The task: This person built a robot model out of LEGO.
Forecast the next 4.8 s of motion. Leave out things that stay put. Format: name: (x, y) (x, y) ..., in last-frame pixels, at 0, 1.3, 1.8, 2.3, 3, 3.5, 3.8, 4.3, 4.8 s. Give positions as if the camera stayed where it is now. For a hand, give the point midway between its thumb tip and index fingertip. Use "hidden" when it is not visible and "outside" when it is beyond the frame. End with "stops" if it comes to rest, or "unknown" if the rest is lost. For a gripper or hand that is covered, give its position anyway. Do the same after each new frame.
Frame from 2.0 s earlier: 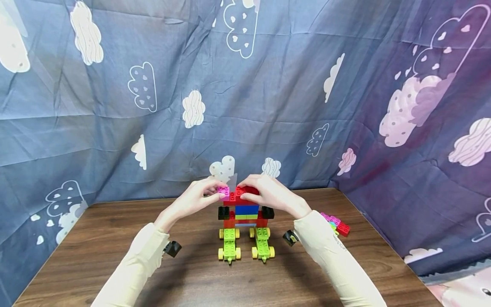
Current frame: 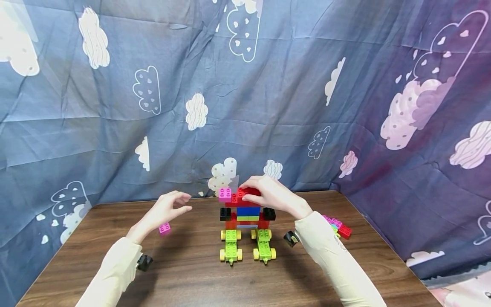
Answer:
pink 2x2 brick: (164, 228) (165, 228) (167, 226) (177, 214) (194, 196) (208, 186) (214, 187) (218, 190) (218, 190)
left hand: (199, 203) (171, 231) (174, 228) (183, 215) (202, 197) (215, 187) (222, 188) (227, 191) (227, 191)

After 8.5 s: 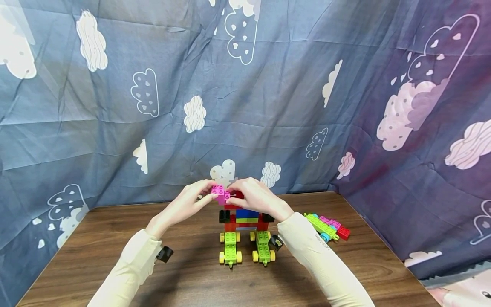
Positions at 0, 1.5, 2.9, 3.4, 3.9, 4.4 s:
right hand: (234, 198) (237, 194) (326, 200) (341, 218) (344, 222) (350, 219)

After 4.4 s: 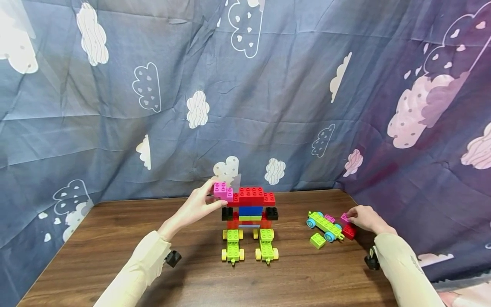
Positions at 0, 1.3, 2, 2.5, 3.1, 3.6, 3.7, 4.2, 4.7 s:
pink 2x2 brick: (346, 217) (349, 209) (317, 193) (296, 191) (280, 193) (276, 193) stops
right hand: (357, 219) (357, 210) (326, 194) (305, 190) (288, 192) (284, 192) stops

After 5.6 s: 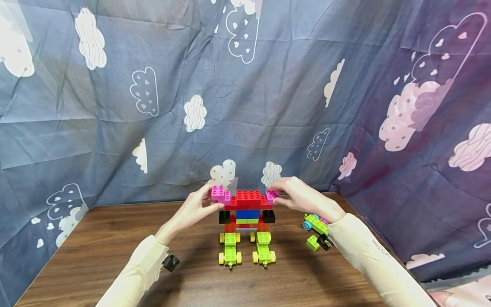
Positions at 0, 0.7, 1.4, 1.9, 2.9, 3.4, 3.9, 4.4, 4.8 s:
pink 2x2 brick: (325, 221) (325, 221) (325, 221) (325, 221) (325, 220) (327, 218) (326, 217) (328, 214) (323, 204)
right hand: (277, 197) (277, 197) (296, 192) (325, 208) (334, 219) (337, 216) (336, 218) (339, 216) (333, 205)

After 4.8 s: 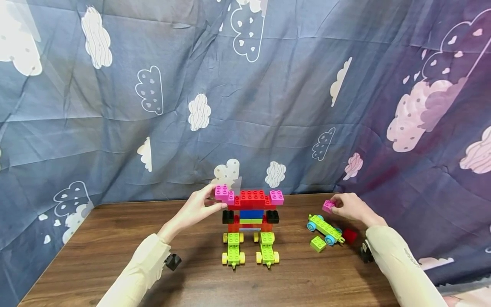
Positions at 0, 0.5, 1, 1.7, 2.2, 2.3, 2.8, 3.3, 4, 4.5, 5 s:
pink 2x2 brick: (328, 206) (312, 194) (299, 189) (289, 190) (285, 191) stops
left hand: (234, 197) (234, 198) (234, 197) (239, 190) (257, 188) (263, 190) (275, 196) (281, 195) stops
right hand: (338, 206) (323, 195) (309, 190) (299, 190) (294, 190) (294, 191) (293, 192) stops

